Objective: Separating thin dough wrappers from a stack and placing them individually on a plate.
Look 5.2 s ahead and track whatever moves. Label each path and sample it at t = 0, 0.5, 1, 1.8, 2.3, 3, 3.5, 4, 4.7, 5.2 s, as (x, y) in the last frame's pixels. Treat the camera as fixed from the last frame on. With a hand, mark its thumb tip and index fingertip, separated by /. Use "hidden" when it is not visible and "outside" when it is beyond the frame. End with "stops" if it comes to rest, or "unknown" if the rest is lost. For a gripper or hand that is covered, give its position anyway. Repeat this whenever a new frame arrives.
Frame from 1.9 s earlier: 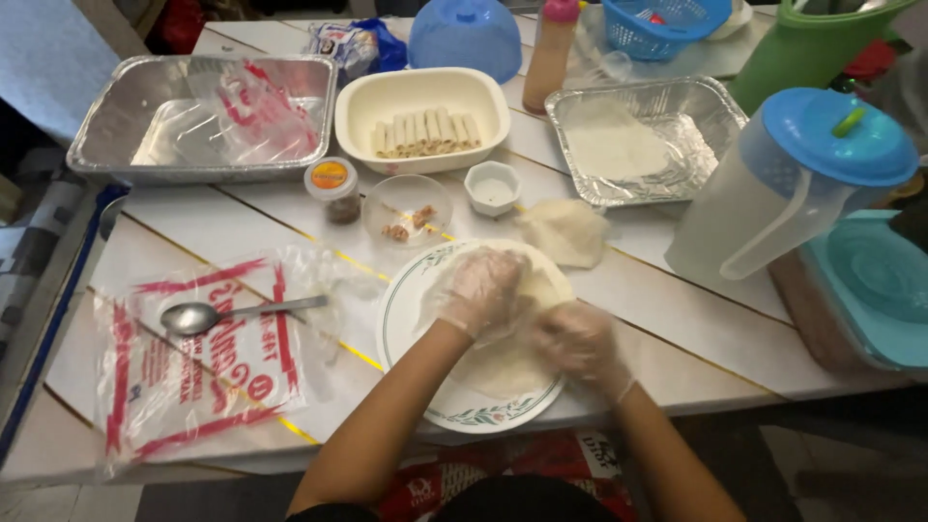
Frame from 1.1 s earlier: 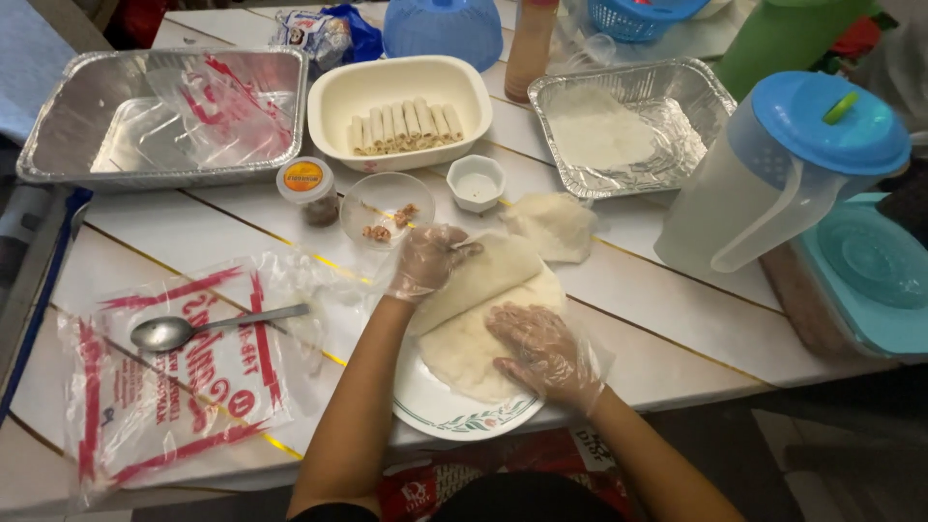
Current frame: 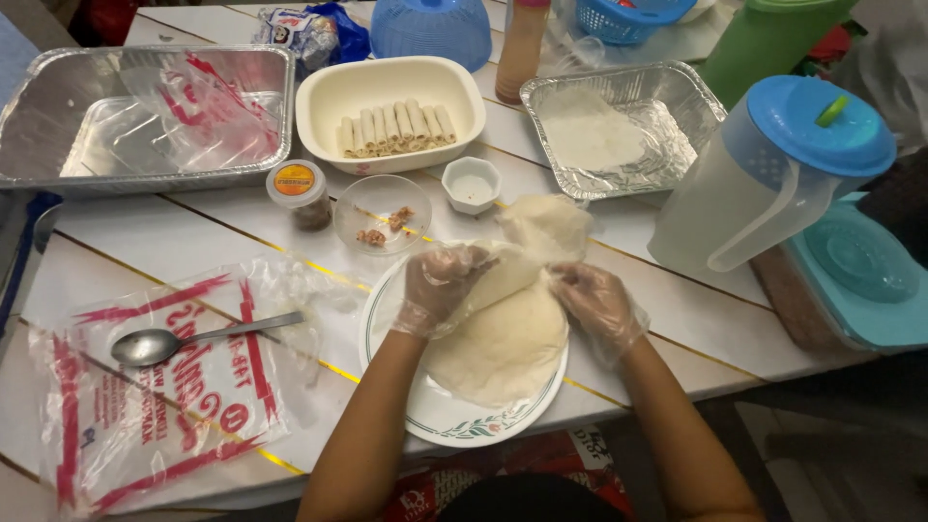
left hand: (506, 266)/(491, 268) (496, 268)/(490, 262) (497, 268)/(488, 269) (491, 274)/(480, 278) (495, 265)/(471, 285) (494, 271)/(471, 283) (488, 272)/(472, 280) (479, 275)/(472, 278) (470, 276)/(475, 272) (459, 279)/(482, 281)
right hand: (544, 288)/(545, 268) (530, 331)/(541, 297) (541, 332)/(550, 303) (526, 302)/(545, 295) (523, 305)/(538, 313) (532, 300)/(543, 295) (525, 300)/(536, 296) (533, 295)/(543, 293) (536, 306)/(525, 308) (508, 306)/(522, 311)

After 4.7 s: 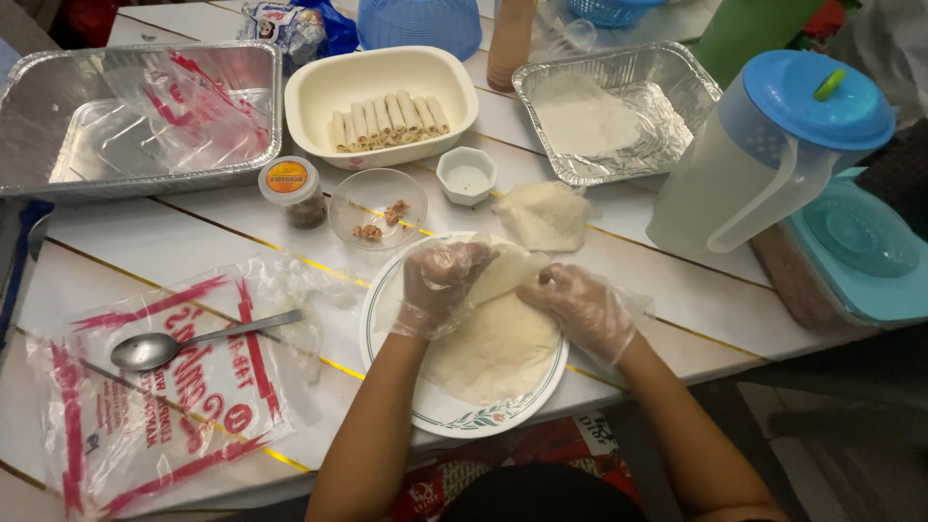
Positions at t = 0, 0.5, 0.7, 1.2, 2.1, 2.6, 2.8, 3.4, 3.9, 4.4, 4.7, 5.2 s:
thin round dough wrapper: (502, 271) (502, 274) (501, 271) (484, 263) (481, 263) (481, 255) (484, 250) (461, 270) stops
left hand: (466, 270)/(471, 265) (454, 273)/(478, 274) (455, 267)/(479, 260) (464, 238)/(449, 255) (452, 246)/(450, 240) (456, 224)/(453, 214) (462, 218)/(462, 215) (439, 266)/(418, 264) (437, 297)/(415, 306) (423, 294)/(415, 302) (436, 293)/(433, 299) (435, 304)/(433, 311)
right hand: (534, 297)/(523, 300) (507, 298)/(521, 302) (507, 293)/(520, 296) (519, 316)/(501, 312) (499, 344)/(475, 327) (497, 343)/(476, 328) (492, 342)/(473, 328) (467, 266)/(477, 250) (471, 264)/(482, 256) (467, 259)/(479, 256) (472, 253)/(483, 255) (468, 261)/(480, 260)

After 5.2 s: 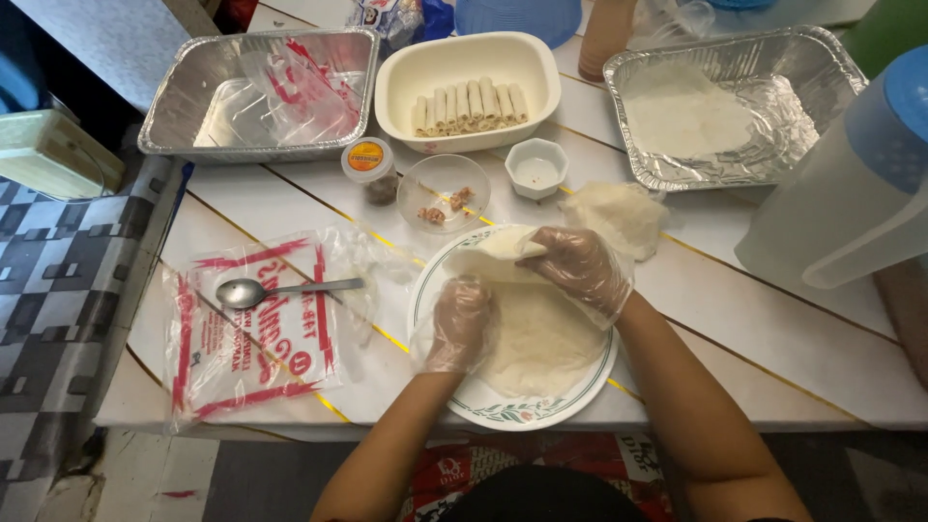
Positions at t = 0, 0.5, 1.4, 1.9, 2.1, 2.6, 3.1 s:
thin round dough wrapper: (499, 258) (501, 256) (500, 255) (499, 254) (501, 255) (532, 261) (539, 254)
left hand: (483, 293)/(482, 300) (472, 287)/(471, 293) (475, 287)/(470, 294) (482, 277)/(472, 286) (468, 283)/(460, 281) (507, 263)/(502, 233) (533, 246)/(506, 241)
right hand: (512, 256)/(523, 257) (515, 255)/(527, 255) (518, 255)/(528, 255) (516, 254)/(524, 254) (519, 252)/(530, 251) (544, 240)/(545, 225) (516, 322)/(519, 290)

